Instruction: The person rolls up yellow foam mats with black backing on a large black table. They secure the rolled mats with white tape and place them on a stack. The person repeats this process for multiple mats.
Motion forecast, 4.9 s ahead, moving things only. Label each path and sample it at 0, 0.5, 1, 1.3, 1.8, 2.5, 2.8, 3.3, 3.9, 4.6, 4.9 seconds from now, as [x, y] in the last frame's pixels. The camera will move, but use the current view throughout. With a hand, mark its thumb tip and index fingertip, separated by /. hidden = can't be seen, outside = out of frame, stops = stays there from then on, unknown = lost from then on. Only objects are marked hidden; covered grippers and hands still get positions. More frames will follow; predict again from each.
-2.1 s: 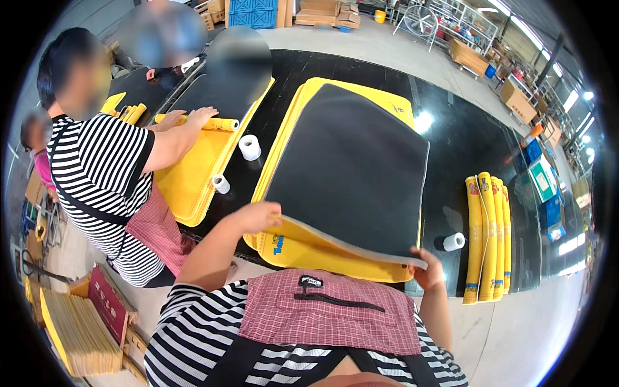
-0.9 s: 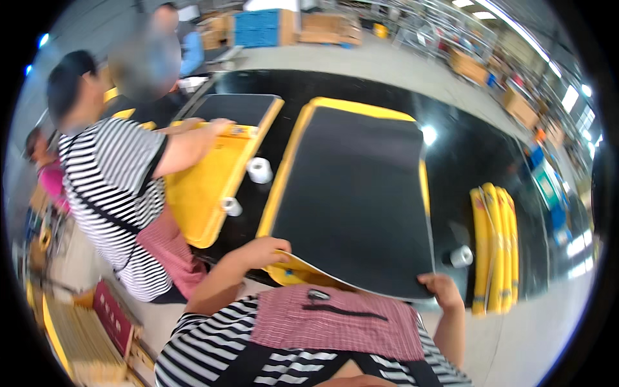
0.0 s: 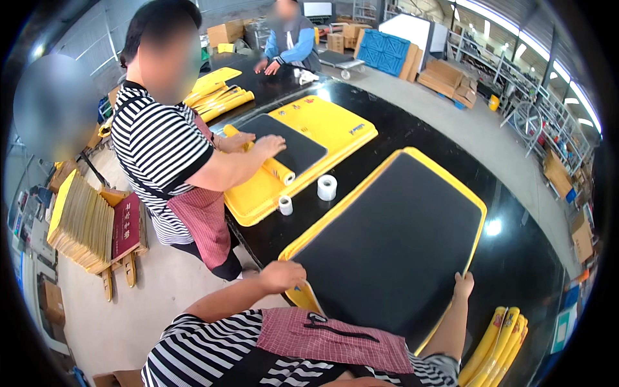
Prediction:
left hand: [300, 283]/[300, 281] [282, 297]/[282, 293] [290, 288]/[291, 285] [294, 273]/[296, 271] [296, 288]/[296, 285] [309, 276]/[307, 276] [338, 253]/[341, 251] [349, 281]/[357, 269] [348, 302]/[361, 292] [341, 307]/[352, 302] [337, 310]/[347, 306]
right hand: [457, 274]/[460, 273] [448, 272]/[456, 275] [470, 242]/[476, 239] [459, 243]/[468, 239] [429, 308]/[441, 295] [426, 354]/[417, 347] [407, 323]/[420, 306] [384, 314]/[389, 300] [371, 321]/[377, 308] [367, 325]/[368, 316] [366, 329]/[365, 320]

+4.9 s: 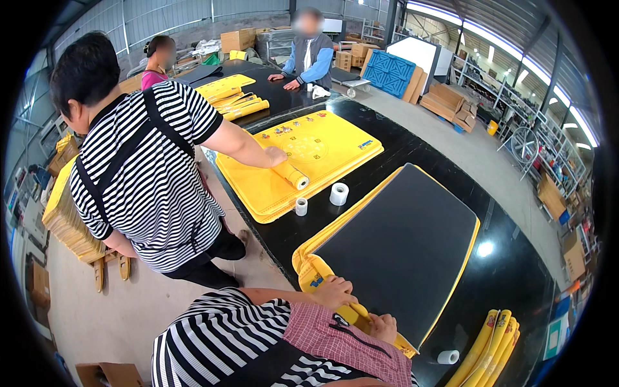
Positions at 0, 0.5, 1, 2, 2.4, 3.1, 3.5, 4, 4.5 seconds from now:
left hand: [346, 305]/[355, 302] [346, 305]/[354, 303] [355, 297]/[356, 299] [349, 289]/[353, 291] [349, 288]/[340, 273] [343, 277]/[338, 269] [343, 277]/[331, 263] [342, 276]/[327, 264] [339, 273]/[331, 264]
right hand: [371, 324]/[371, 316] [372, 322]/[371, 316] [374, 318]/[373, 314] [383, 328]/[382, 315] [390, 328]/[394, 327] [397, 330]/[397, 325] [400, 330]/[404, 333] stops

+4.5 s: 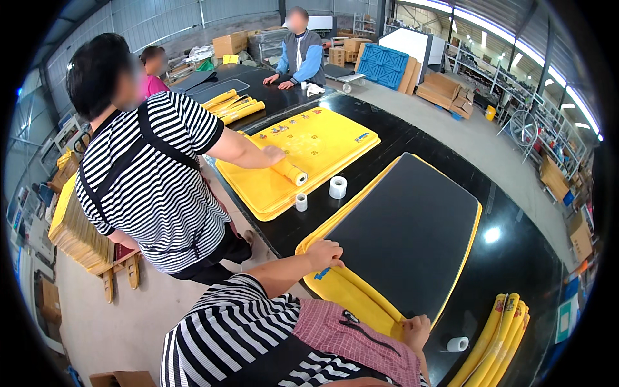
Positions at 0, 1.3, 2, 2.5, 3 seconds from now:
yellow foam mat with black backing: [402, 239] [402, 238] [395, 246] [403, 225] [404, 224]
left hand: [342, 266]/[333, 258] [337, 267]/[337, 264] [356, 281]/[361, 255] [386, 241]/[387, 221] [390, 234]/[383, 229]
right hand: [406, 323]/[409, 325] [411, 324]/[413, 322] [400, 316]/[416, 301] [426, 274]/[428, 273] [416, 277]/[433, 265]

